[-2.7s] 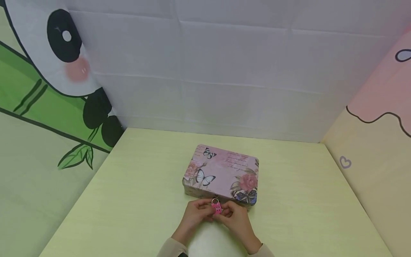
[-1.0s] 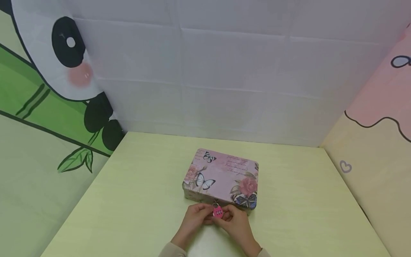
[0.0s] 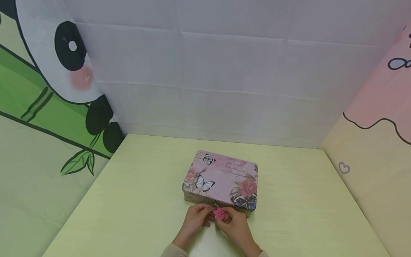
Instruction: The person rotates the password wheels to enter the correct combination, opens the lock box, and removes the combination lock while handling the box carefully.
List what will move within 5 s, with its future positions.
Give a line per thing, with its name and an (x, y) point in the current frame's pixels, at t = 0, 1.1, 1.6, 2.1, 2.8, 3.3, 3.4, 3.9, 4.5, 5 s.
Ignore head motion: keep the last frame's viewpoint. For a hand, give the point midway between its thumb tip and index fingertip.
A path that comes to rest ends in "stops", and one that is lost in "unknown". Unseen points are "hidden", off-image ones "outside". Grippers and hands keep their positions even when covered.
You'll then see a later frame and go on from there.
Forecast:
pink combination padlock: (219, 213) (218, 215) (216, 215) (216, 217) (214, 218) (214, 218) (214, 218) (213, 217) stops

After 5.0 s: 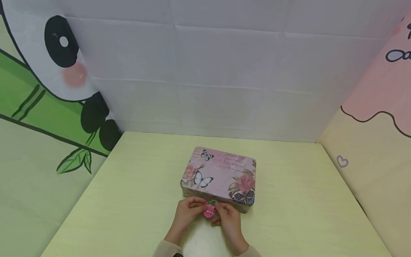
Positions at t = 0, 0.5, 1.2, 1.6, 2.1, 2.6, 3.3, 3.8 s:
pink combination padlock: (209, 211) (209, 211) (215, 213) (215, 217) (205, 223) (192, 225) (184, 229) (185, 229)
left hand: (201, 204) (201, 203) (206, 205) (207, 208) (198, 213) (186, 216) (177, 220) (177, 221)
right hand: (209, 204) (210, 206) (215, 206) (215, 208) (205, 213) (193, 218) (183, 224) (183, 225)

